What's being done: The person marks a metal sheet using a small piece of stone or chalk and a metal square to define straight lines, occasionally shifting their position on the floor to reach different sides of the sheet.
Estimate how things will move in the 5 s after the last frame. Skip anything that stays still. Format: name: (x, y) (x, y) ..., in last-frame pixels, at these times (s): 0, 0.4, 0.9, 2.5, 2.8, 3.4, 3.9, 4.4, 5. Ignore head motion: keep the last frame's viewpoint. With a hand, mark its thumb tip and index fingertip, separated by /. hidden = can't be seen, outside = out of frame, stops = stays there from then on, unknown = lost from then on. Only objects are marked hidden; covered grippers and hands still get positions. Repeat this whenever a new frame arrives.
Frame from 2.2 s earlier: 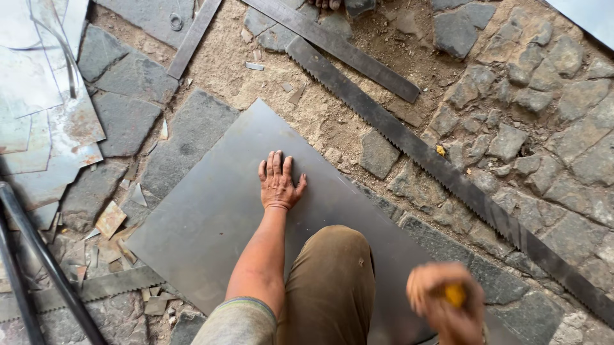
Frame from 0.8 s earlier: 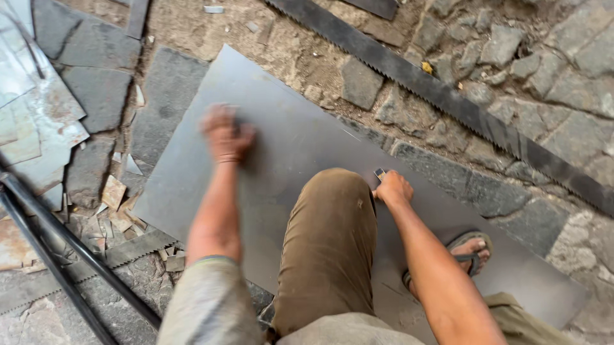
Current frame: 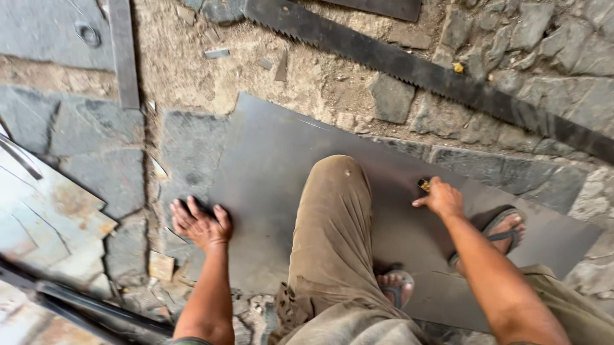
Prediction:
L-shaped metal square: (369, 5) (369, 5) (369, 5) (369, 5) (369, 5) outside outside outside outside
small yellow and black marking knife: (425, 185) (426, 180) (405, 204) hidden hidden outside outside outside (303, 67)
left hand: (218, 203)/(187, 193) (218, 204)/(187, 195) (218, 206)/(189, 196) (117, 296)/(89, 307) (168, 277)/(129, 288) (220, 229)/(192, 218) (222, 226)/(195, 217) (223, 228)/(195, 216) (259, 224)/(238, 219)
right hand: (413, 203)/(435, 184) (414, 201)/(436, 179) (395, 213)/(412, 198) unknown

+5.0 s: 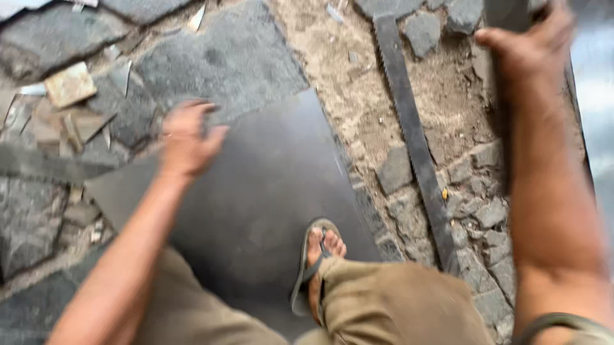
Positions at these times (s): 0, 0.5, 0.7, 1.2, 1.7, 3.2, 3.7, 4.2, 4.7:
L-shaped metal square: (506, 24) (279, 105) (273, 107) stops
small yellow and black marking knife: (368, 80) (306, 126) (365, 82) (345, 82) (345, 149) (321, 143) (317, 141) (318, 116) (315, 112)
left hand: (225, 133)/(214, 110) (228, 154)/(208, 131) (213, 147)/(200, 122) (206, 148)/(194, 124) stops
right hand: (473, 43)/(519, 25) (300, 124)/(296, 126) (345, 90)/(353, 70) (344, 101)/(340, 71) (344, 142)/(339, 136) (323, 151)/(324, 138) (321, 148)/(321, 137) (321, 122)/(321, 113) (319, 119)/(318, 109)

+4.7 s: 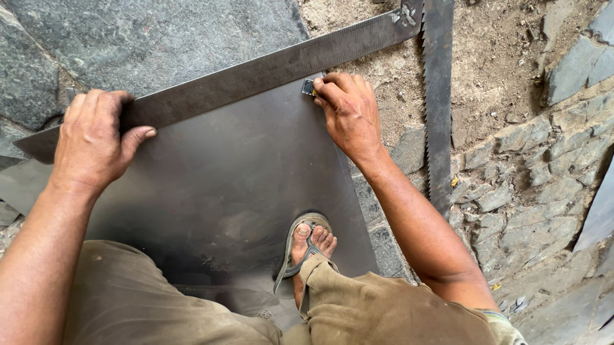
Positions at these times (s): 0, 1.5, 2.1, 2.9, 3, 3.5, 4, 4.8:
small yellow and black marking knife: (312, 89) (298, 98) (293, 94) (291, 147) (276, 162) (273, 163) (280, 160) (276, 100)
right hand: (317, 99)/(317, 84) (306, 109)/(306, 96) (306, 116)/(302, 110) (296, 140)/(289, 136) (285, 162)/(282, 157) (279, 174)/(275, 161) (285, 169)/(283, 154) (279, 109)/(281, 97)

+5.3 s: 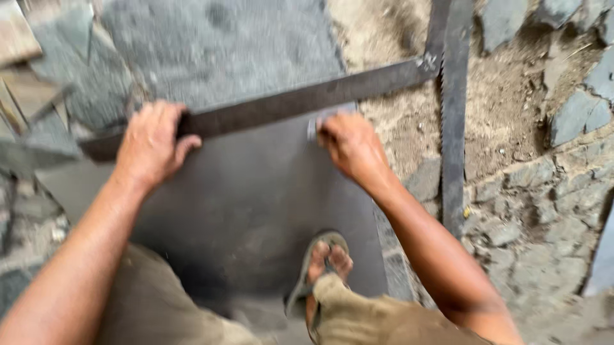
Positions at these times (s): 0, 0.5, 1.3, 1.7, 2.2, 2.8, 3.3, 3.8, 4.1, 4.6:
L-shaped metal square: (280, 105) (276, 98) (133, 155) (158, 147) (160, 146) (157, 147) (135, 155) (138, 153) (134, 154) (129, 156)
small yellow and black marking knife: (316, 130) (303, 168) (223, 132) (219, 130) (219, 131) (230, 125) (205, 117) (65, 217) (64, 202) (71, 197)
left hand: (198, 141)/(182, 108) (196, 136)/(180, 104) (48, 195)/(8, 174) (52, 194)/(18, 177) (48, 194)/(18, 177) (11, 208)/outside (23, 197)/outside stops
right hand: (318, 141)/(320, 136) (314, 171)/(309, 162) (234, 143)/(232, 123) (230, 142)/(225, 124) (231, 131)/(228, 122) (232, 141)/(227, 115) (206, 133)/(195, 104) (73, 219)/(63, 210) (74, 207)/(70, 203) (87, 206)/(84, 203)

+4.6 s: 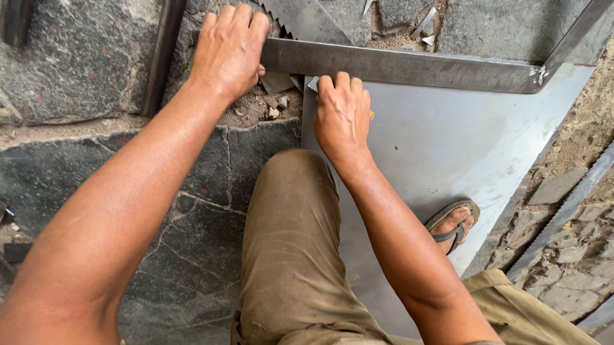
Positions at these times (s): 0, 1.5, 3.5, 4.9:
L-shaped metal square: (393, 67) (410, 73) (528, 210) (487, 181)
small yellow and black marking knife: (317, 85) (396, 124) outside (562, 187)
left hand: (261, 64)/(256, 27) (267, 84)/(261, 46) (408, 212)/(411, 179) (386, 187)/(389, 170)
right hand: (326, 100)/(324, 96) (377, 124)/(386, 121) outside (546, 194)/(570, 178)

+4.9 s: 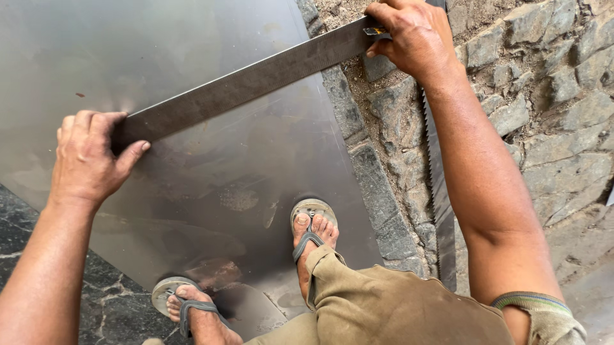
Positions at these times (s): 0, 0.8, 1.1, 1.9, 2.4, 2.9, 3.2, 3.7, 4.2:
small yellow and black marking knife: (376, 32) (372, 38) (371, 40) (373, 40) (373, 39) (315, 131) (285, 180) (309, 92) (314, 107)
right hand: (369, 52)/(371, 11) (368, 57)/(367, 12) (368, 57)/(366, 11) (367, 58)/(364, 11) (371, 58)/(367, 9) (365, 106)/(341, 86) (306, 186)/(290, 169) (314, 99)/(315, 87) (331, 115)/(328, 113)

